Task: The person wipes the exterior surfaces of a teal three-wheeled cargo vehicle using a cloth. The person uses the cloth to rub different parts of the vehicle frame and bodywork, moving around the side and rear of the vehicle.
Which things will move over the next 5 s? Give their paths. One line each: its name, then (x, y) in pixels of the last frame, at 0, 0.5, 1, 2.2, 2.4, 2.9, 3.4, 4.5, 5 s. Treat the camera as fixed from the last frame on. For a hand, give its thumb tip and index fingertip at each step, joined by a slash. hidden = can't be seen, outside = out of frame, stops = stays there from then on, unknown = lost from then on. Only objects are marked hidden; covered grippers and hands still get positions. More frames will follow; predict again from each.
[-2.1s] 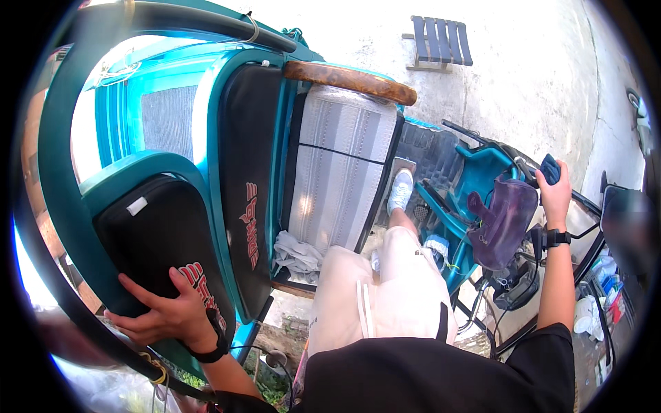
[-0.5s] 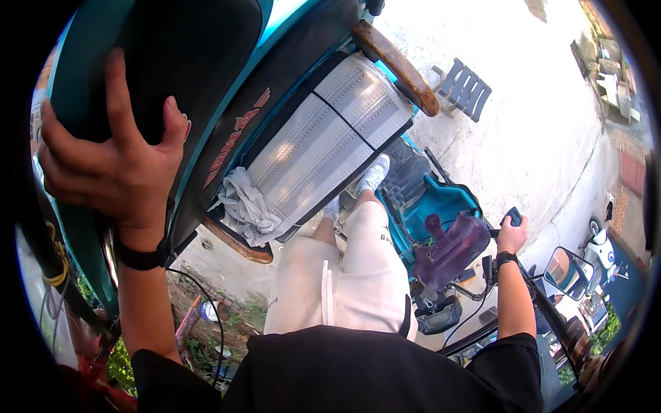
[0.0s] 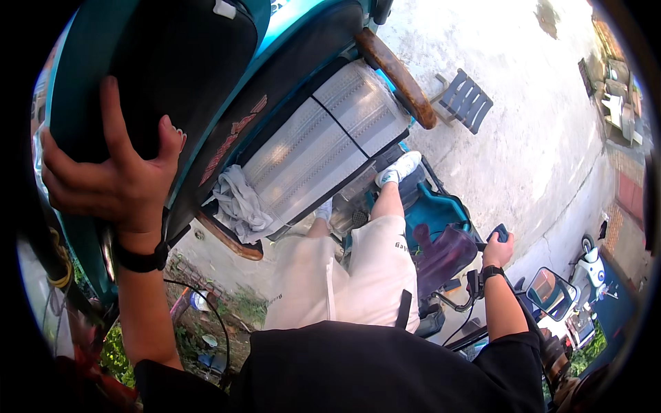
dark blue cloth: (501, 232) (500, 238) (500, 241) (51, 250) (58, 261) hidden hidden hidden hidden
left hand: (160, 117)/(119, 78) (144, 143)/(88, 115) (144, 157)/(85, 132) (125, 246)/(72, 211) (122, 255)/(73, 224) (165, 229)/(90, 246) (322, 130)/(329, 121) (303, 174)/(284, 131) (300, 174)/(283, 132)

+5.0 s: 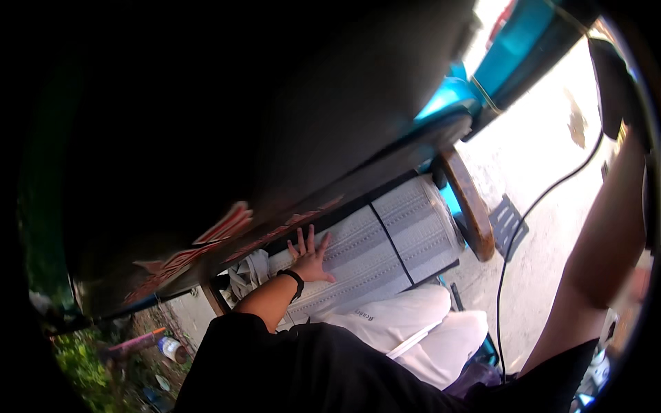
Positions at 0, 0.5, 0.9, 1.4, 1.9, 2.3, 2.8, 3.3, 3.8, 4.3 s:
dark blue cloth: hidden hidden (519, 375) (504, 384) (494, 386) (494, 380) (573, 208) (574, 111) (536, 68) (535, 86)
left hand: (332, 281)/(325, 232) (367, 219)/(315, 223) (368, 208)/(319, 217) (350, 214)/(310, 220) (423, 169)/(399, 175) (427, 168)/(399, 175) (423, 192)/(401, 196) (486, 149)/(478, 152) (575, 213)/(573, 215) (577, 215)/(573, 218)

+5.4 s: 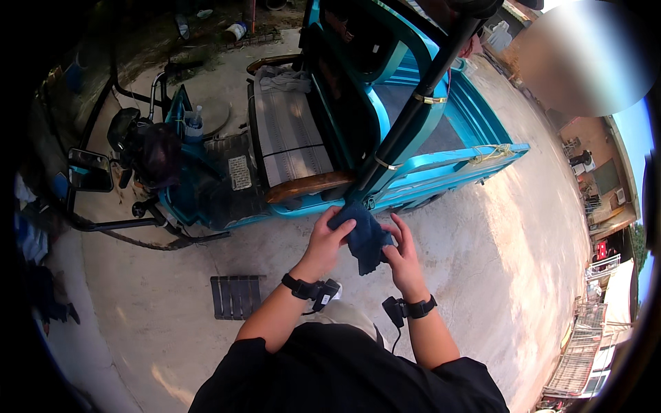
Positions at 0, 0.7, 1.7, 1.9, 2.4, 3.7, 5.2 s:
dark blue cloth: (364, 235) (349, 186) (361, 79) (383, 44) (385, 53) (390, 62) (344, 109)
left hand: (352, 220)/(348, 211) (328, 171)/(325, 166) (352, 82)/(354, 64) (374, 68)/(372, 42) (355, 99)/(363, 81) (366, 80)/(383, 57) (341, 91)/(340, 92)
right hand: (381, 248)/(392, 215) (363, 190)/(361, 175) (356, 94)/(372, 80) (383, 44)/(385, 29) (390, 56)/(390, 39) (379, 73)/(395, 57) (404, 107)/(408, 88)

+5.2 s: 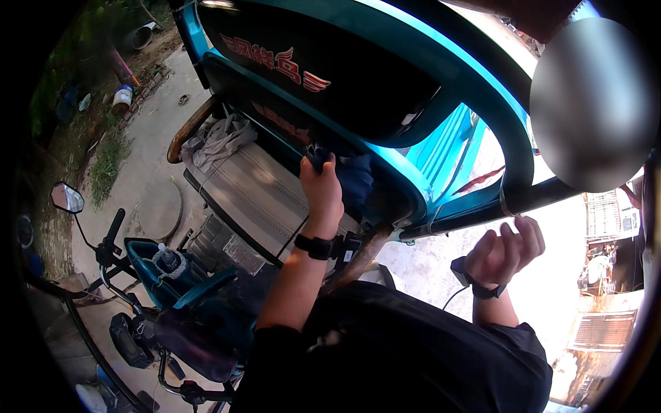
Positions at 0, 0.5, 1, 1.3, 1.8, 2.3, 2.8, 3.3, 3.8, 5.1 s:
dark blue cloth: (348, 177) (362, 151) (366, 146) (331, 124) (249, 79) (203, 56) (219, 10) (264, 18) (370, 68) (409, 98)
left hand: (328, 153)/(323, 149) (367, 154)/(350, 129) (377, 149)/(355, 128) (332, 121)/(309, 106) (268, 86)/(258, 74) (216, 55)/(197, 49) (205, 14)/outside (241, 30)/(257, 8) (344, 75)/(366, 50) (386, 67)/(401, 64)
right hand: (488, 224)/(504, 217) (563, 198)/(546, 157) (548, 205)/(554, 175) (546, 217)/(556, 182) (541, 218)/(550, 187) (526, 215)/(543, 193) (526, 220)/(543, 199) (522, 209)/(539, 196) (526, 208)/(545, 192) (548, 231)/(542, 188)

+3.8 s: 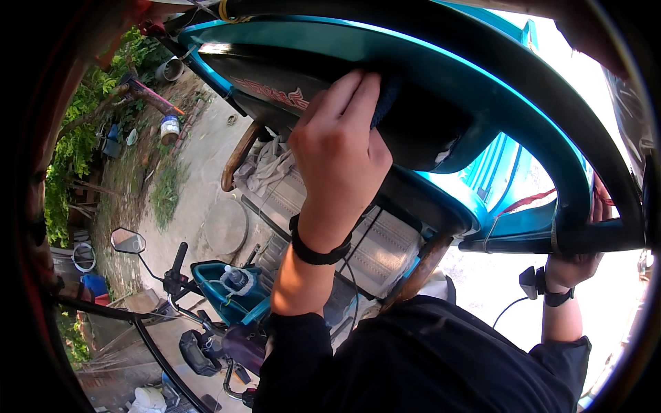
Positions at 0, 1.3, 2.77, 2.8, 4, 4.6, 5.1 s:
dark blue cloth: (384, 98) (434, 131) (444, 174) (452, 171) (468, 159) (437, 179) (423, 181)
left hand: (358, 112)/(373, 78) (400, 98)/(417, 90) (463, 175)/(470, 164) (466, 172)/(474, 162) (473, 161)/(491, 147) (424, 177)/(428, 166) (408, 179)/(422, 164)
right hand: (581, 225)/(602, 204) (601, 254)/(599, 198) (602, 242)/(602, 189) (600, 243)/(601, 189) (593, 246)/(599, 184) (594, 245)/(587, 184) (597, 246)/(591, 181)

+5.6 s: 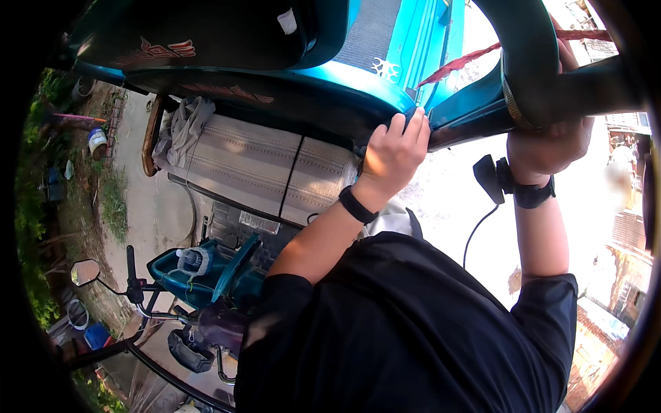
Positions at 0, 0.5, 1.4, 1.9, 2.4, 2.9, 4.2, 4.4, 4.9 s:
dark blue cloth: (407, 124) (383, 101) (358, 108) (395, 127) (317, 100) (356, 100) (338, 107) stops
left hand: (413, 131)/(422, 118) (387, 113)/(400, 94) (348, 117)/(353, 95) (398, 142)/(408, 126) (308, 100)/(314, 85) (344, 109)/(349, 100) (336, 116)/(331, 87) (342, 113)/(329, 86) (340, 109)/(328, 86)
right hand: (552, 83)/(558, 48) (547, 60)/(559, 37) (520, 52)/(545, 29) (535, 58)/(559, 44) (529, 57)/(554, 33) (533, 58)/(552, 33) (526, 52)/(547, 26) stops

